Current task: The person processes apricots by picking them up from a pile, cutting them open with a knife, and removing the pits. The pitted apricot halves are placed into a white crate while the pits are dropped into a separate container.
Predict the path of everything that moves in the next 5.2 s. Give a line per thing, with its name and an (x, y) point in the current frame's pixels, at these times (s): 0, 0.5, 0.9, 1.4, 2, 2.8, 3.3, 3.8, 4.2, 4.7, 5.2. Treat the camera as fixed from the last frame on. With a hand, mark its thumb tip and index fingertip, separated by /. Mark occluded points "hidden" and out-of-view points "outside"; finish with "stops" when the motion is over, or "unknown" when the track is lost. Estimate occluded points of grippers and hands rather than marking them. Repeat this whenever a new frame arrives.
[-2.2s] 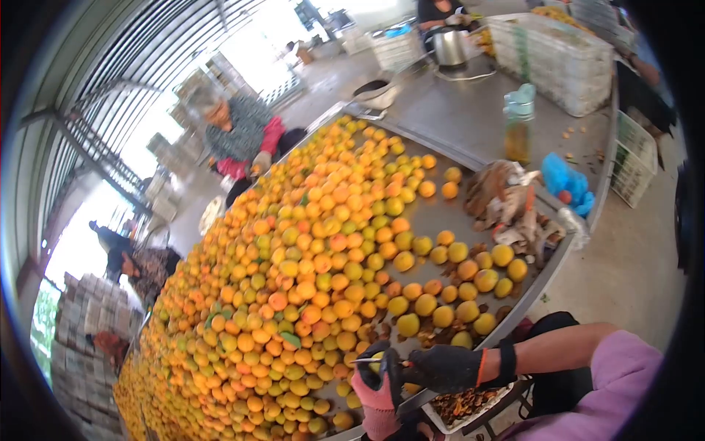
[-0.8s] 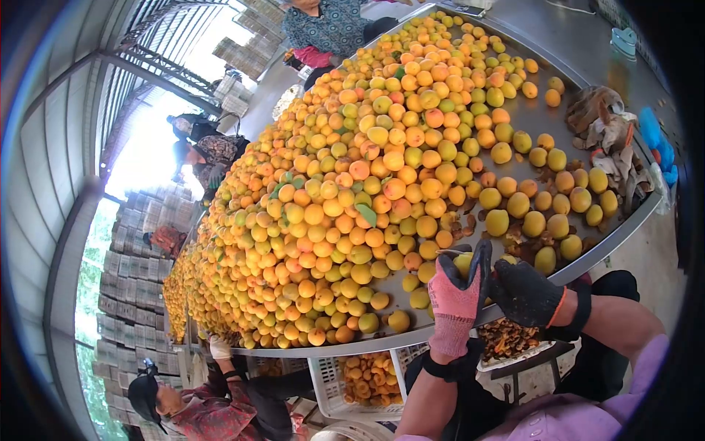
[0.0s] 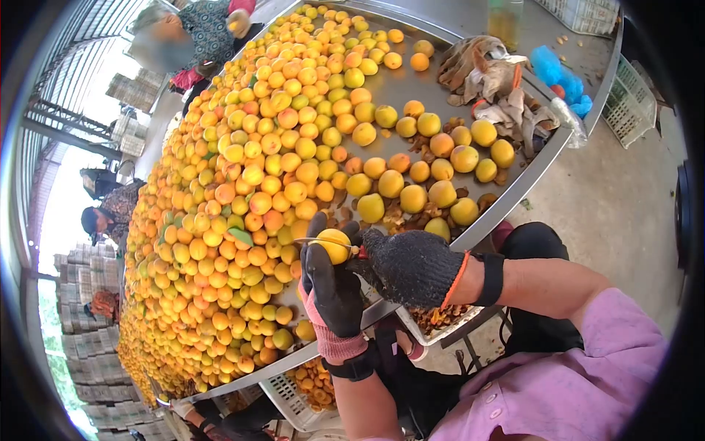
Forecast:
red-handled curved knife: (352, 249) (351, 239) (365, 261) (351, 282) (363, 256) (364, 248) (362, 273) (346, 279) (354, 208) hidden hidden
yellow apricot: (332, 246) (332, 236) (339, 259) (320, 273) (333, 259) (339, 249) (335, 269) (291, 276) (313, 276) (348, 275) (320, 310)
left hand: (306, 251)/(325, 228) (321, 238)/(342, 228) (341, 256)/(334, 246) (328, 268)/(328, 249) (328, 273)/(317, 249) (331, 248)/(332, 232) (340, 260)/(328, 254) (310, 269)/(282, 260) (307, 272)/(302, 252) (326, 269)/(342, 245) (326, 301)/(311, 264)
right hand: (373, 275)/(373, 251) (378, 269)/(374, 249) (379, 288)/(381, 280) (352, 309)/(353, 303) (370, 277)/(380, 262) (384, 266)/(385, 247) (368, 295)/(372, 287) (357, 296)/(367, 285) (363, 231)/(366, 201) (354, 294)/(321, 253) (311, 335)/(290, 298)

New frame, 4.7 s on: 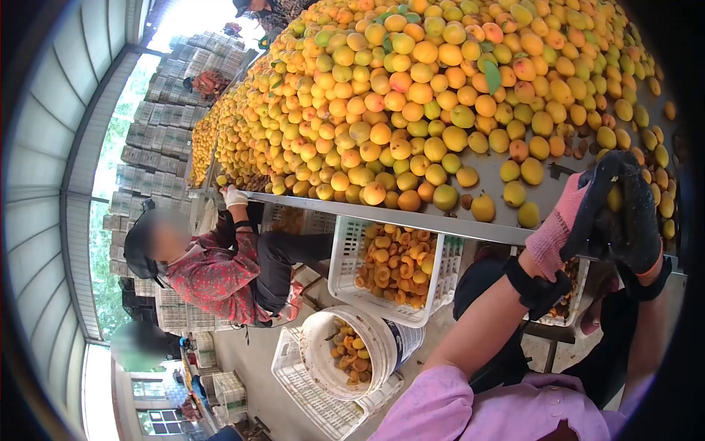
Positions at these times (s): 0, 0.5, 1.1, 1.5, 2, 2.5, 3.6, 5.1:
yellow apricot: (615, 197) (582, 203) (611, 185) (628, 174) (647, 160) (627, 196) (482, 279) (607, 407)
yellow apricot half: hidden hidden hidden hidden (597, 159) (403, 214) hidden hidden
left hand: (611, 176)/(620, 171) (584, 200)/(582, 158) (586, 159)/(588, 156) (588, 143)/(595, 150) (620, 158)/(590, 122) (401, 185)/(399, 181) (488, 286)/(478, 233) unknown
right hand: (604, 216)/(613, 160) (569, 218)/(585, 168) (591, 190)/(604, 181) (615, 154)/(619, 160) (645, 152)/(637, 136) (635, 198)/(624, 173) (623, 220)/(623, 204) unknown

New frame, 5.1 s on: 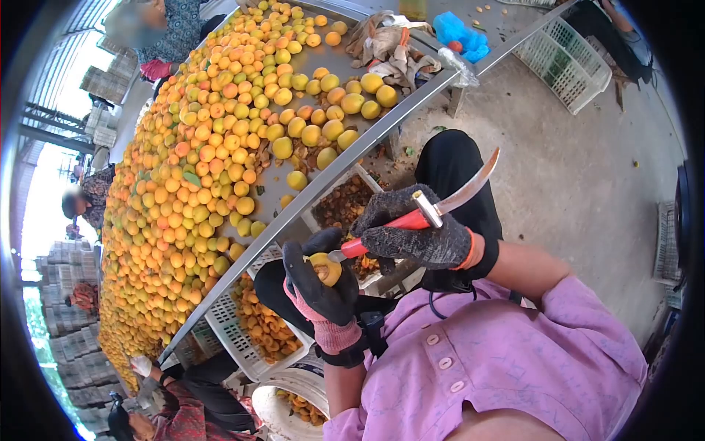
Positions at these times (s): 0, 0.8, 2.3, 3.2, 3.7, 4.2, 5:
red-handled curved knife: (427, 213) (395, 226) (287, 184) (305, 168) (308, 118) (286, 113) (307, 143)
yellow apricot: (323, 269) (324, 243) (258, 174) (262, 157) (269, 171) (249, 185) hidden
left hand: (341, 253)/(292, 235) (342, 233)/(302, 206) (235, 162)/(267, 156) (250, 154)/(272, 137) (247, 161)/(268, 155) (229, 182)/(242, 173) (217, 197)/(229, 187)
right hand: (370, 241)/(361, 236) (350, 238)/(346, 224) (267, 178)/(267, 171) (275, 171)/(277, 162) (275, 130)/(285, 118) (300, 150)/(281, 143) (318, 158)/(316, 160)

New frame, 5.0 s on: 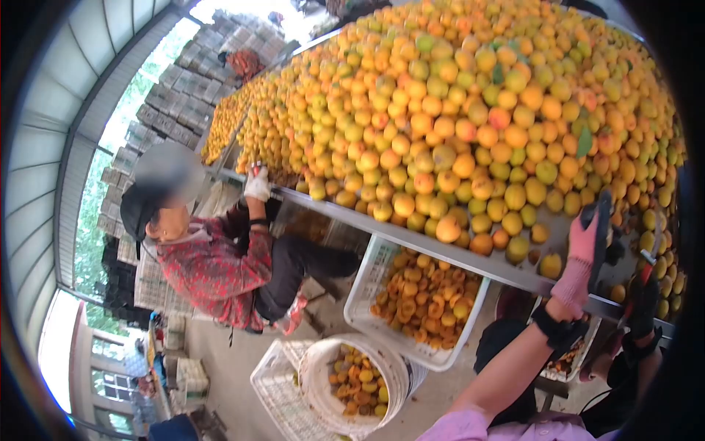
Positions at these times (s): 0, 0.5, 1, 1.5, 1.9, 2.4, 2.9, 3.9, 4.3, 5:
red-handled curved knife: (649, 260) (642, 264) (652, 260) (658, 270) hidden hidden hidden hidden hidden (609, 412)
left hand: (595, 202)/(604, 208) (598, 196)/(611, 212) (611, 191)/(613, 200) (606, 193)/(601, 181) (542, 244)/(554, 234) (574, 235)/(564, 227) (609, 161)/(611, 127) unknown
right hand: (641, 280)/(638, 277) (634, 291)/(636, 285) (626, 302)/(631, 285) (644, 289)/(642, 287) unknown

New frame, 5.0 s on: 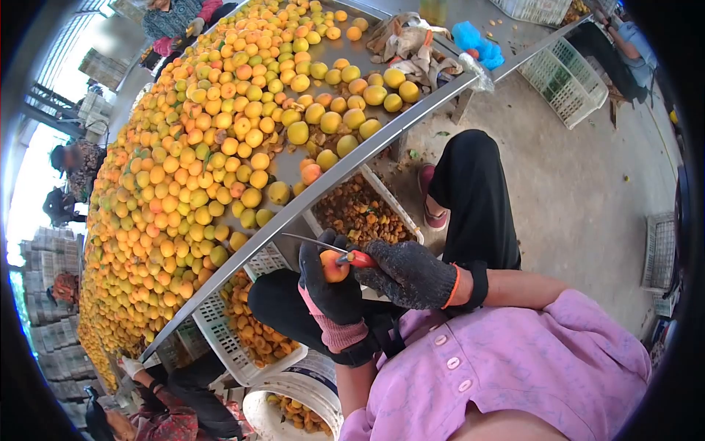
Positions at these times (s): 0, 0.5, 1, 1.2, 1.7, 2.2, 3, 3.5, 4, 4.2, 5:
red-handled curved knife: (347, 257) (353, 259) (357, 229) (385, 225) (396, 227) (384, 219) (369, 200) (352, 199) (292, 175) (292, 161) (261, 123)
orange-red apricot: (334, 266) (339, 259) (336, 240) (328, 217) (364, 209) (362, 207) (346, 187) (316, 193) (257, 175) (267, 175) (264, 136)
left hand: (341, 253)/(310, 235) (327, 244)/(314, 230) (312, 223)/(311, 203) (281, 206)/(301, 179) (316, 194)/(340, 167) (302, 196)/(348, 168) (345, 192)/(330, 165) (332, 199)/(311, 178) (267, 156)/(265, 151) (271, 170)/(268, 161) (257, 134)/(261, 125)
right hand: (362, 281)/(364, 259) (377, 278)/(380, 262) (393, 272)/(376, 257) (408, 249)/(391, 242) (409, 257)/(412, 241) (399, 256)/(398, 231) (390, 231)/(386, 217) (387, 240)/(371, 211) (324, 185)/(328, 168) (307, 169)/(321, 158) (278, 146)/(268, 122)

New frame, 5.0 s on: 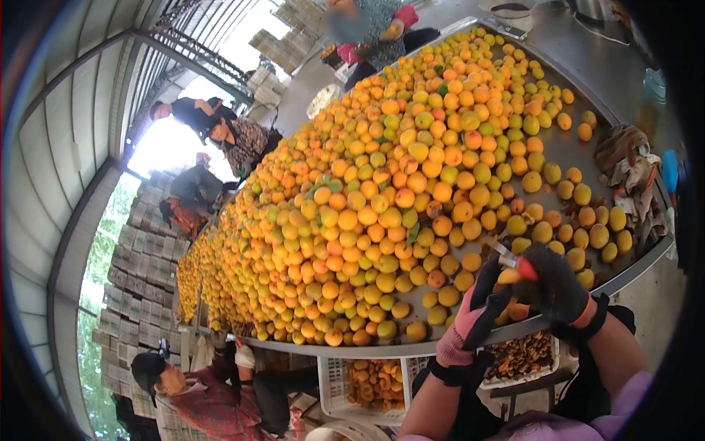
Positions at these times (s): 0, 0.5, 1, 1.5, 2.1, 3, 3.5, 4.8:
red-handled curved knife: (509, 259) (541, 220) (595, 263) (588, 296) (556, 304) (563, 297) (567, 264) (587, 219)
orange-red apricot: (508, 278) (492, 287) (504, 275) (512, 279) (490, 265) (474, 280) (466, 275) hidden
pink-orange apricot: (518, 311) (518, 311) (518, 311) (518, 311) (518, 311) (518, 311) (518, 311) (491, 281)
left hand: (508, 284)/(504, 252) (478, 265)/(502, 263) (516, 267)/(499, 248) (510, 259)/(517, 255) (473, 258)/(483, 259) (472, 264)/(471, 256) (476, 264)/(461, 259) (498, 286)/(480, 267)
right hand: (516, 295)/(518, 265) (529, 251)/(528, 247) (562, 274)/(562, 260) (558, 303)/(557, 286) (518, 302)/(520, 292) (525, 303)/(525, 285) (546, 272)/(558, 262) (582, 244)/(589, 236)

